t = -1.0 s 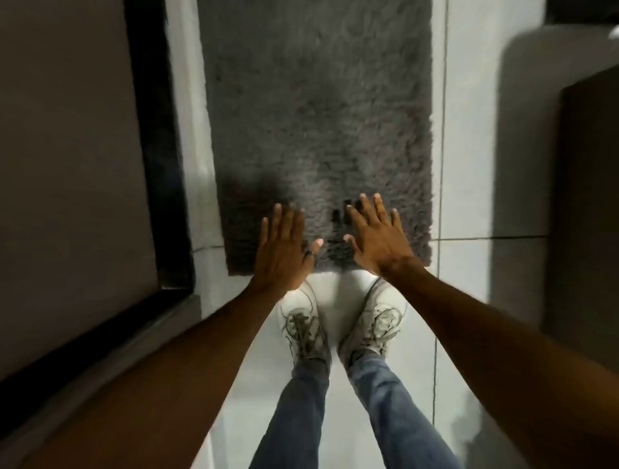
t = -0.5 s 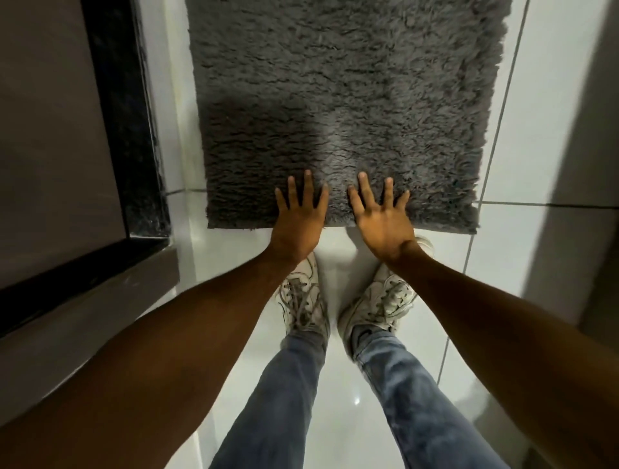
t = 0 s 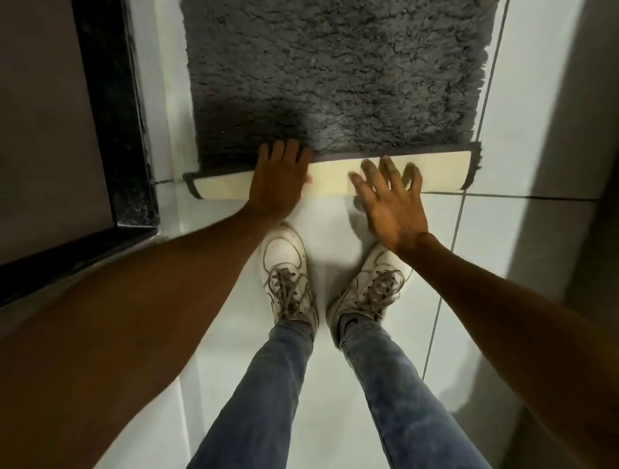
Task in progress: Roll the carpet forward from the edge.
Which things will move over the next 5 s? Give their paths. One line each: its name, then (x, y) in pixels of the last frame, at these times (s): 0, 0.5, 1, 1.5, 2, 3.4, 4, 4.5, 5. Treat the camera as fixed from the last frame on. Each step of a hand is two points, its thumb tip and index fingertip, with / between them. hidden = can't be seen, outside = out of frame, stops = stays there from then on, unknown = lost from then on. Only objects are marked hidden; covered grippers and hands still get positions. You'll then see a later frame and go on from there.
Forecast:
gray shaggy carpet: (337, 102) (338, 113) (340, 100) (342, 83) (341, 84) (357, 56) (367, 73) (376, 44) (368, 103)
left hand: (304, 180)/(296, 159) (307, 196)/(291, 165) (308, 162)/(288, 134) (336, 147)/(323, 113) (330, 166)/(320, 139) (329, 126)/(328, 88) (331, 218)/(335, 179) (349, 110)/(349, 76) (342, 153)/(334, 137)
right hand: (368, 205)/(359, 173) (367, 202)/(373, 178) (371, 167)/(378, 145) (353, 151)/(363, 110) (362, 179)/(355, 142) (361, 148)/(362, 90) (366, 193)/(362, 149) (365, 157)/(396, 87) (373, 197)/(385, 148)

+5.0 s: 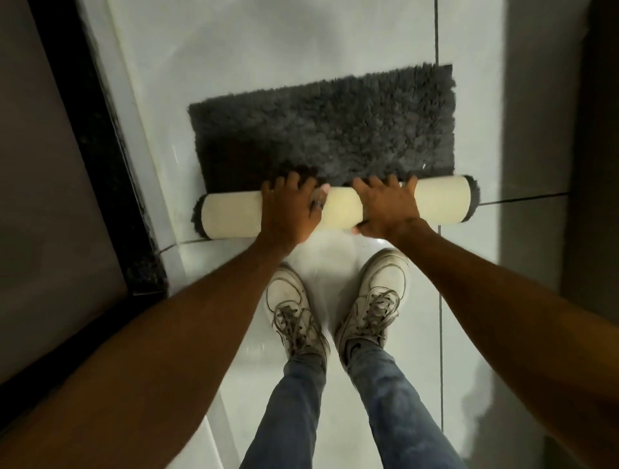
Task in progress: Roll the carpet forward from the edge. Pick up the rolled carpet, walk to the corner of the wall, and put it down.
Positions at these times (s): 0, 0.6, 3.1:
left hand: (317, 200)/(308, 186) (329, 146)/(306, 125) unknown
right hand: (353, 233)/(355, 187) (365, 187)/(371, 152) unknown

